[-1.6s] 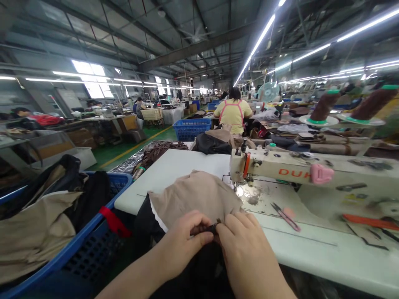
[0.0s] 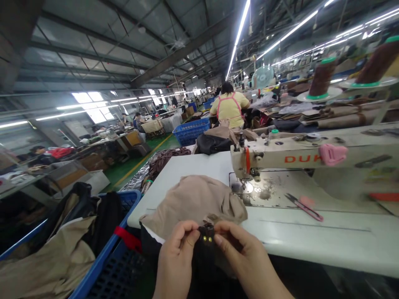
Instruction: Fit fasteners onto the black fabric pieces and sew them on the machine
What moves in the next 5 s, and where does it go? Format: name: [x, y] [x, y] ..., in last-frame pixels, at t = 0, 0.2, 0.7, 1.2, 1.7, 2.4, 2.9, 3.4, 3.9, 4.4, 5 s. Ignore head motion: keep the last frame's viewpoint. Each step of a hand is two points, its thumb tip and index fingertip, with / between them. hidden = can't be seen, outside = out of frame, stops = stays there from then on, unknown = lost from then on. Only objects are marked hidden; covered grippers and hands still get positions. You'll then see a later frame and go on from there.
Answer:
black fabric bag with beige lining: [196, 234] [196, 234] [195, 234] [192, 234] [192, 235] [191, 233] [191, 232] [192, 232] [192, 232] stops
left hand: [197, 229]/[198, 228] [192, 228]/[194, 227] [192, 231]/[194, 231] [193, 237]/[192, 237] [191, 235]/[192, 235] [190, 236]/[194, 224] [192, 235]/[202, 226] [191, 231]/[200, 232] [191, 233]/[202, 232] [191, 232]/[202, 232] [188, 237]/[195, 232]
right hand: [214, 234]/[213, 235] [211, 236]/[208, 232] [205, 235]/[210, 240] [207, 231]/[211, 244] [205, 236]/[208, 236] [205, 232]/[208, 240] [208, 232]/[207, 239] [209, 232]/[208, 237] [210, 229]/[200, 225] [206, 227]/[201, 229] [207, 231]/[202, 236]

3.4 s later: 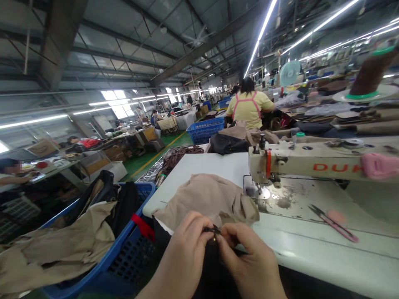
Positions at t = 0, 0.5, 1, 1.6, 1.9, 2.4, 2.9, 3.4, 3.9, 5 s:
black fabric bag with beige lining: [206, 231] [205, 231] [205, 229] [202, 230] [200, 237] [201, 256] [186, 276] outside [191, 261] [207, 236]
left hand: [205, 230]/[214, 232] [204, 232]/[216, 233] [204, 231]/[215, 233] [201, 235]/[208, 232] [189, 226]/[195, 222] [178, 230]/[187, 228] [175, 210]/[182, 218] [191, 245]/[202, 249] [196, 220]/[202, 233] [223, 217]/[230, 223]
right hand: [223, 234]/[222, 239] [224, 231]/[215, 226] [221, 228]/[216, 230] [221, 232]/[216, 237] [224, 233]/[220, 242] [234, 248]/[227, 254] [194, 241]/[182, 254] [203, 271]/[186, 291] [234, 238]/[225, 246] [243, 219]/[236, 226]

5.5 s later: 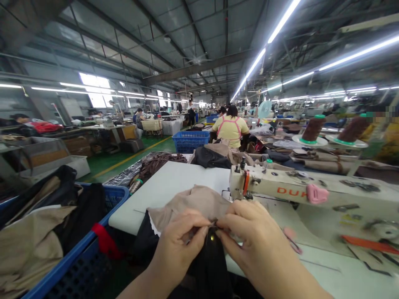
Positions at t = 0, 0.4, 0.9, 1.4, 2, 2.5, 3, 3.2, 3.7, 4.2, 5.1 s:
black fabric bag with beige lining: [190, 239] [187, 235] [188, 234] [188, 234] stops
left hand: [204, 227]/[211, 229] [205, 230]/[207, 226] [202, 227]/[203, 227] [200, 230]/[203, 229] [199, 233]/[201, 230] [198, 234]/[200, 231] [197, 233]/[197, 235] [196, 232]/[199, 233] [196, 227]/[199, 226] [198, 226]/[201, 217] [196, 230]/[201, 228]
right hand: [221, 227]/[220, 232] [217, 224]/[217, 231] [212, 231]/[213, 229] [220, 236]/[214, 235] [214, 236]/[212, 234] [213, 232]/[206, 234] [214, 232]/[207, 229] [214, 230]/[208, 229] [214, 224]/[210, 225] [213, 223]/[210, 226] [211, 229]/[207, 231]

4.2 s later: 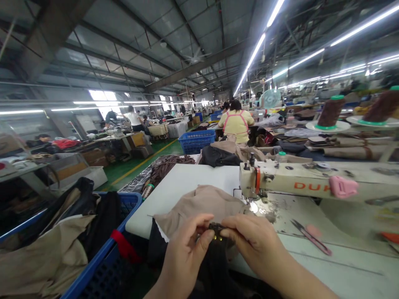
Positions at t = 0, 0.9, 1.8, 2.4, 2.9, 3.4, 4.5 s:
black fabric bag with beige lining: [199, 238] [198, 238] [176, 255] [101, 222] [61, 205] [170, 201] [185, 203]
left hand: [209, 232]/[212, 221] [207, 236]/[212, 234] [181, 214]/[187, 219] unknown
right hand: [224, 228]/[222, 231] [223, 235]/[218, 237] [199, 220]/[201, 228] unknown

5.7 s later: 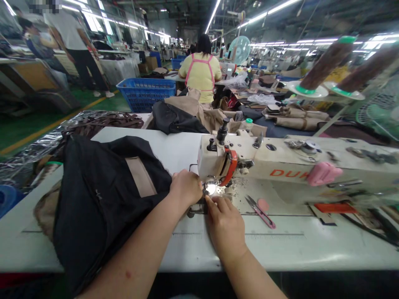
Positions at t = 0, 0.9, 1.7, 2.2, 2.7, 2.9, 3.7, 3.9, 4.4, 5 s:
black fabric bag with beige lining: [107, 198] [112, 194] [112, 194] [114, 195] [112, 194] [112, 193] [112, 192] [114, 189] stops
left hand: [199, 184]/[198, 187] [201, 179]/[202, 174] [201, 177]/[202, 171] unknown
right hand: [210, 204]/[206, 196] [211, 204]/[207, 188] [212, 204]/[208, 189] [212, 204]/[207, 189] [211, 204]/[207, 190] [211, 204]/[207, 190] [213, 206]/[208, 191] [223, 211]/[217, 202] [312, 216]/[324, 195] [311, 220]/[322, 199]

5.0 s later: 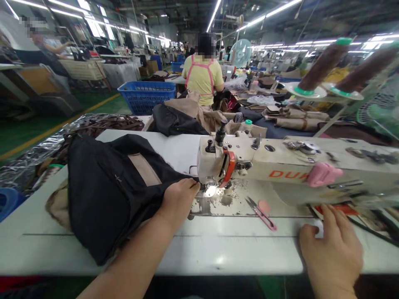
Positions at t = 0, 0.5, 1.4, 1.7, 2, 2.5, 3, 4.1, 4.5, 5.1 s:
left hand: [194, 188]/[201, 187] [195, 187]/[201, 188] [194, 194]/[199, 191] [193, 194]/[199, 192] [193, 195]/[199, 193] [193, 196]/[199, 193] [195, 196]/[199, 194] [196, 192]/[199, 191] stops
right hand: [312, 222]/[323, 200] [314, 227]/[309, 207] [314, 229]/[310, 207] [315, 229]/[310, 208] [314, 228]/[311, 208] [317, 231]/[328, 207] [219, 216]/[209, 196] [223, 216]/[213, 197] stops

